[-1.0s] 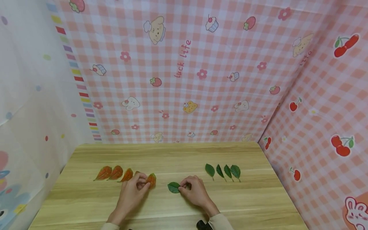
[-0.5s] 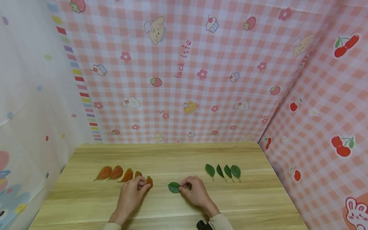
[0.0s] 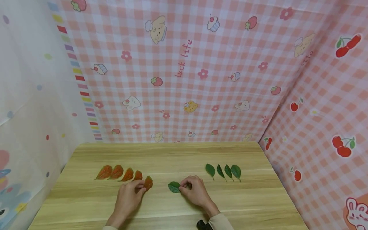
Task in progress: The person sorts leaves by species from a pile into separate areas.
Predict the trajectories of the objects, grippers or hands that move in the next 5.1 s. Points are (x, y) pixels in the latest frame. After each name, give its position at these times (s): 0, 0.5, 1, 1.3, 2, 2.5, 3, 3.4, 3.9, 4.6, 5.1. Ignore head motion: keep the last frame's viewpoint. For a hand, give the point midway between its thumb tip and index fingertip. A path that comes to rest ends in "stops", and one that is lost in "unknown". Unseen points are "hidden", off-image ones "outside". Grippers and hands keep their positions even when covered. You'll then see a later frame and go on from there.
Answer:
green leaf: (174, 187) (174, 187) (174, 187) (174, 187) (183, 185) (194, 180) (209, 173) (222, 171) (241, 168) (247, 172) (245, 171)
right hand: (179, 184) (179, 185) (179, 184) (179, 184) (187, 183) (198, 180) (212, 176) (223, 174) (240, 171) (247, 173) (245, 174)

